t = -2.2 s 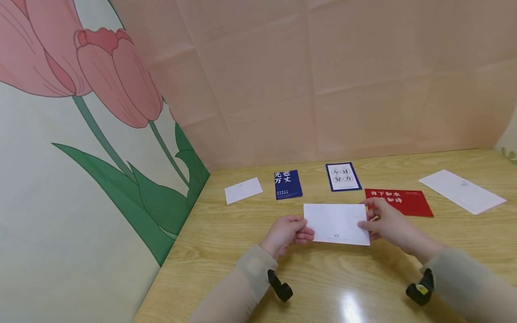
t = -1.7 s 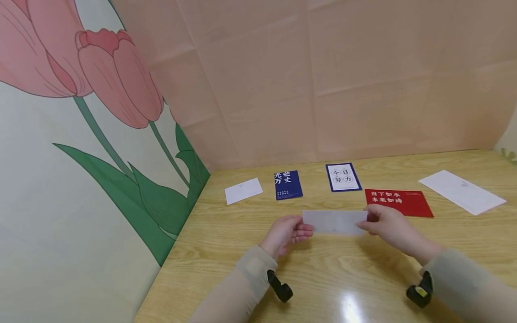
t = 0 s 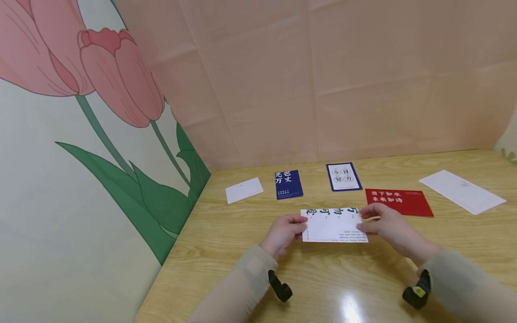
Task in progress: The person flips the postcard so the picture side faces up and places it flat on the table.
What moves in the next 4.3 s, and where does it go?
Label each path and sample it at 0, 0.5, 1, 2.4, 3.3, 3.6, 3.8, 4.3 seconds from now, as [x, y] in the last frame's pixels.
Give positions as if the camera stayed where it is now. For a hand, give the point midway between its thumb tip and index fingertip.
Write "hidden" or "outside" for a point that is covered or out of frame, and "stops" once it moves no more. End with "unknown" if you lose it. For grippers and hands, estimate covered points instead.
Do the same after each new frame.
white postcard with dark calligraphy: [334, 225] [334, 230] [335, 235] [335, 244] [335, 243] [334, 240] [332, 239] [304, 233]
left hand: [317, 224] [313, 220] [316, 226] [318, 239] [322, 253] [333, 257] [340, 260] [316, 255]
right hand: [367, 220] [368, 221] [365, 228] [364, 238] [351, 265] [348, 257] [349, 255] [358, 242]

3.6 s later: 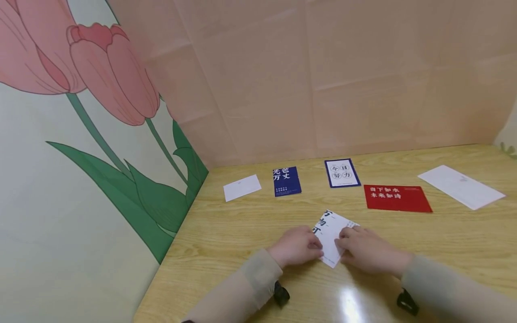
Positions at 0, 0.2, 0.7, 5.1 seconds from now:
white postcard with dark calligraphy: [332, 238] [331, 237] [303, 231] [213, 231]
left hand: [332, 255] [339, 258] [315, 253] [223, 246]
right hand: [347, 255] [347, 253] [356, 240] unknown

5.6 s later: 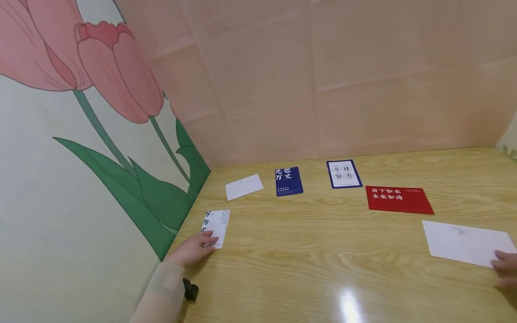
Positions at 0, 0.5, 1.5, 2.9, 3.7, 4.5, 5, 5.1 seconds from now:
red postcard with four text lines and white back: hidden [416, 249] [344, 236] [338, 239] stops
left hand: [226, 244] [236, 237] [309, 233] [324, 232] [324, 232] [324, 232] [323, 226] [322, 225]

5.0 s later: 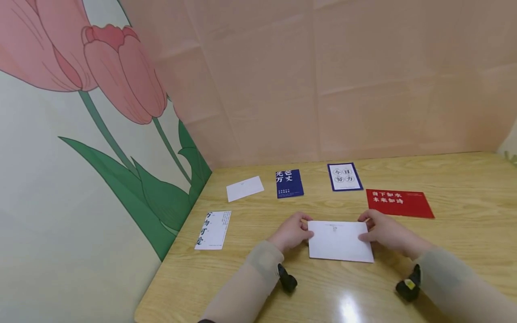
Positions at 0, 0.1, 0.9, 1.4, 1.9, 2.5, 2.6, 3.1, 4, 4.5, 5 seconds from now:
red postcard with four text lines and white back: [340, 241] [339, 240] [338, 233] [337, 226] [337, 222] [338, 224] [338, 223] [334, 220] [334, 225] [334, 230] [334, 232]
left hand: [322, 228] [322, 227] [320, 227] [321, 219] [318, 214] [319, 219] [319, 220] [319, 224] stops
right hand: [368, 232] [369, 231] [368, 224] [369, 219] [370, 221] [369, 227] [369, 228] [371, 223] [369, 219] [366, 223] [365, 225]

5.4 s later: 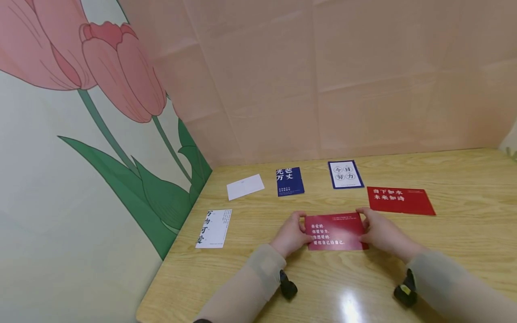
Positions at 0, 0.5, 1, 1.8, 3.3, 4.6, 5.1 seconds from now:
red postcard with four text lines and white back: [336, 231] [337, 235] [337, 235] [352, 241] [401, 251] hidden hidden
plain white postcard: [246, 187] [246, 187] [246, 187] [245, 187] [255, 201] [282, 228] [297, 232]
left hand: [320, 226] [321, 231] [319, 226] [274, 196] [280, 213] [306, 248] [322, 254]
right hand: [366, 225] [363, 232] [343, 256] [360, 264] [411, 275] unknown

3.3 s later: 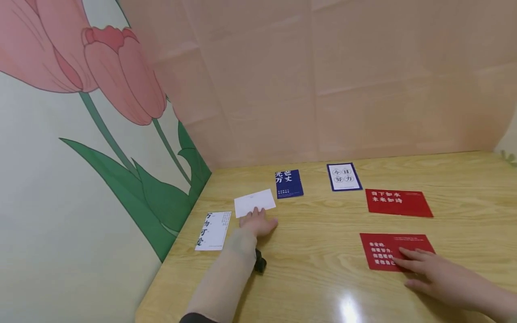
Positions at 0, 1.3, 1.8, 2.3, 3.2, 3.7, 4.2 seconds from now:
red postcard with four text lines and white back: [399, 252] hidden hidden [481, 243] stops
plain white postcard: [254, 203] [281, 229] [296, 233] [308, 235] [329, 242] stops
left hand: [279, 215] [306, 250] [321, 256] [335, 260] [359, 271] [343, 250] [323, 234]

